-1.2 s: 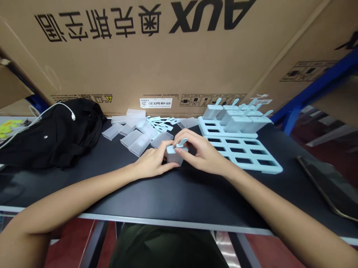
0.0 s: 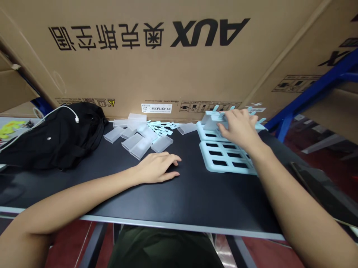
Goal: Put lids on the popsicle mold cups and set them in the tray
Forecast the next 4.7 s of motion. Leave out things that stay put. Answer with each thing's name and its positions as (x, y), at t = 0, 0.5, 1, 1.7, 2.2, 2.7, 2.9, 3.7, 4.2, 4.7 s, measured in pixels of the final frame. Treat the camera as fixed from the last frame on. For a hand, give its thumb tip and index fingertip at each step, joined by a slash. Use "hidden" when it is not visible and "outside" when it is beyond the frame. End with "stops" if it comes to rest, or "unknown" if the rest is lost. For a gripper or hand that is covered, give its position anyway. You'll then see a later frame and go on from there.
translucent mold cup with blue lid: (221, 123) hidden hidden (231, 132) stops
translucent mold cup: (187, 128) (187, 128) (187, 128) (185, 130) (183, 131) (186, 143) (192, 152) (175, 169) (179, 159) (162, 164)
light blue slotted lid: hidden hidden hidden hidden (180, 151) (183, 177) (179, 176) (177, 177) (165, 164) (171, 164)
left hand: (178, 175)/(179, 162) (176, 170)/(176, 166) (174, 169)/(175, 167) (170, 164)/(170, 162) (170, 166)/(173, 160) (178, 177)/(183, 170) (178, 182)/(176, 172) (176, 180)/(171, 171) (175, 169)/(171, 161) (175, 171)/(172, 164)
right hand: (219, 123)/(220, 116) (218, 122)/(221, 110) (216, 127)/(211, 118) (176, 136)/(170, 134) (189, 135)/(181, 128) (186, 145)/(186, 139) (191, 149)/(190, 142) (185, 167)/(171, 163) (189, 159)/(173, 147) (166, 128)/(161, 124)

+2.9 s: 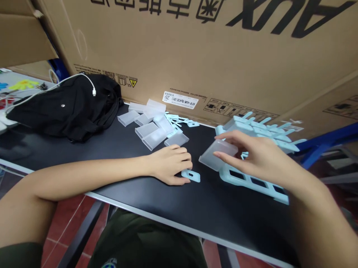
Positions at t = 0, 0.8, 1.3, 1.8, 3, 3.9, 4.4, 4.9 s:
translucent mold cup: (217, 155) (194, 169) (198, 158) (180, 160) (189, 160) (244, 133) stops
light blue slotted lid: (191, 176) (188, 176) (181, 160) (191, 162) (194, 156) (255, 130) (252, 129) (250, 127)
light blue popsicle stick: hidden hidden hidden (183, 119) (226, 145) hidden hidden hidden
left hand: (189, 181)/(188, 170) (187, 179)/(182, 168) (190, 168)/(187, 158) (193, 171)/(191, 162) (190, 170)/(185, 161) (187, 166)/(187, 163) (187, 165)/(185, 167) (186, 166)/(185, 168)
right hand: (217, 152)/(216, 143) (205, 169)/(189, 161) (211, 161)/(195, 144) (185, 121)/(180, 116) (209, 148)/(212, 148) (252, 135)/(245, 130) (252, 134)/(250, 136) (262, 134)/(247, 127)

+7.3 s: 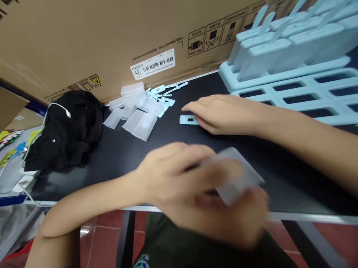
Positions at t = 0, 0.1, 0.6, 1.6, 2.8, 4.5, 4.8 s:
translucent mold cup: (235, 175) (214, 140) (206, 111) (205, 123) (192, 132) (191, 135) (187, 140)
light blue slotted lid: (189, 119) (190, 119) (195, 121) (202, 135) (174, 125) (193, 124) (194, 128)
light blue popsicle stick: (177, 88) (177, 88) (177, 88) (177, 88) (175, 84) (192, 121) (197, 121)
left hand: (242, 195)/(228, 177) (215, 156)/(210, 138) (196, 130)/(188, 106) (194, 138)/(188, 123) (184, 129)/(169, 115) (191, 145)/(187, 120) (195, 147)/(187, 136)
right hand: (196, 119)/(185, 116) (198, 119)/(191, 118) (203, 124)/(184, 99) (207, 128)/(186, 120) (185, 83)/(182, 86) (205, 116)/(203, 127) (205, 135)/(200, 132)

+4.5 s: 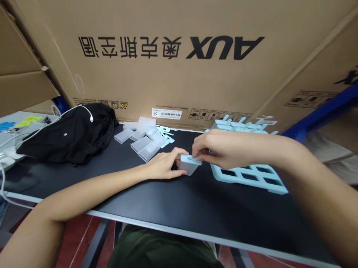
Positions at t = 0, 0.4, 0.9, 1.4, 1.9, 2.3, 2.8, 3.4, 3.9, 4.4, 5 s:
translucent mold cup: (190, 166) (188, 167) (262, 149) (262, 155) (263, 155) (261, 154) (266, 154) (266, 154) (265, 155) (266, 156) (270, 153)
light blue slotted lid: (191, 159) (192, 162) (271, 142) (272, 149) (272, 150) (271, 149) (271, 149) (272, 149) (271, 151) (271, 152) (276, 149)
light blue popsicle stick: (194, 157) (195, 158) (285, 139) (285, 145) (281, 147) (279, 146) (285, 145) (282, 144) (283, 145) (281, 145) (284, 144)
left hand: (185, 174)/(186, 156) (188, 177)/(183, 167) (189, 179)/(183, 172) stops
right hand: (203, 157)/(199, 163) (199, 168)/(195, 166) (278, 150)/(273, 144) (272, 147)/(272, 149) (281, 152)/(270, 152) (260, 149)/(269, 151) (257, 157)/(271, 149) (251, 155)/(272, 145) (253, 157)/(273, 146) (260, 156)/(273, 147) (271, 154)/(293, 138)

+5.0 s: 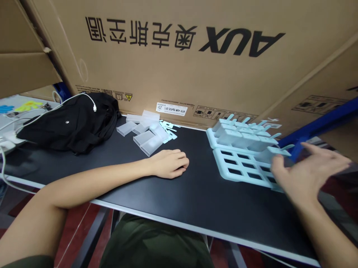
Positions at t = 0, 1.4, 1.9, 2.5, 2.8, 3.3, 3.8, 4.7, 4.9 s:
translucent mold cup: (159, 132) (158, 127) (211, 140) (213, 149) (211, 151) (201, 161) (196, 161) (187, 164) (182, 166)
light blue slotted lid: hidden (188, 154) (186, 163) (185, 166) (185, 169) (185, 168) (189, 169) (183, 157) (185, 161)
left hand: (184, 169)/(183, 169) (182, 164)/(183, 159) (182, 168)/(183, 163) (184, 163)/(185, 163) (187, 170)/(186, 161) (183, 172)/(181, 160) (183, 172)/(182, 161) (182, 163)/(175, 153) (184, 169)/(180, 160)
right hand: (273, 155)/(297, 141) (157, 134)/(160, 123) (209, 138)/(217, 139) (210, 148)/(209, 141) (211, 153)/(207, 141) (201, 165)/(190, 153) (200, 164)/(187, 150) (196, 140)/(192, 144) (177, 133)/(176, 131)

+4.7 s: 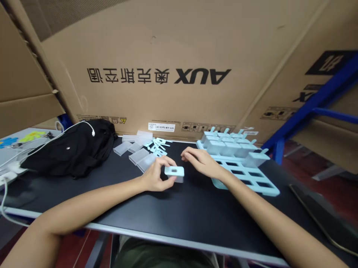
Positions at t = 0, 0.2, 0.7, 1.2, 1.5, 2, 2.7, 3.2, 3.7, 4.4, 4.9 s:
translucent mold cup: (177, 176) (173, 180) (176, 175) (177, 174) (177, 172) (232, 152) (241, 159) (241, 158) (242, 159) (244, 156) (244, 156)
light blue slotted lid: (175, 171) (176, 175) (178, 167) (178, 168) (179, 167) (243, 152) (250, 155) (246, 154) stops
light blue popsicle stick: hidden hidden (160, 141) (184, 158) (178, 164) (253, 150) (259, 154) hidden hidden (249, 148) (249, 148)
translucent mold cup: (147, 162) (147, 162) (147, 162) (147, 162) (147, 162) (147, 162) (147, 162) (147, 162) (146, 159) (169, 173) (173, 173)
left hand: (175, 177)/(166, 168) (176, 183)/(171, 174) (178, 183)/(174, 168) (179, 184)/(176, 164) (180, 183)/(176, 167) (180, 182)/(177, 177) (178, 180)/(177, 180) (179, 180)/(177, 181) (173, 172)/(170, 169) (176, 176)/(173, 171) (178, 179)/(175, 169)
right hand: (184, 154)/(183, 158) (169, 149)/(168, 148) (167, 149)/(164, 145) (183, 166)/(182, 164) (179, 175)/(177, 167) (241, 155)/(238, 151) (255, 158)/(246, 151) (254, 157)/(241, 153) (248, 157)/(237, 153) (216, 164)/(214, 166) (180, 181)/(178, 175)

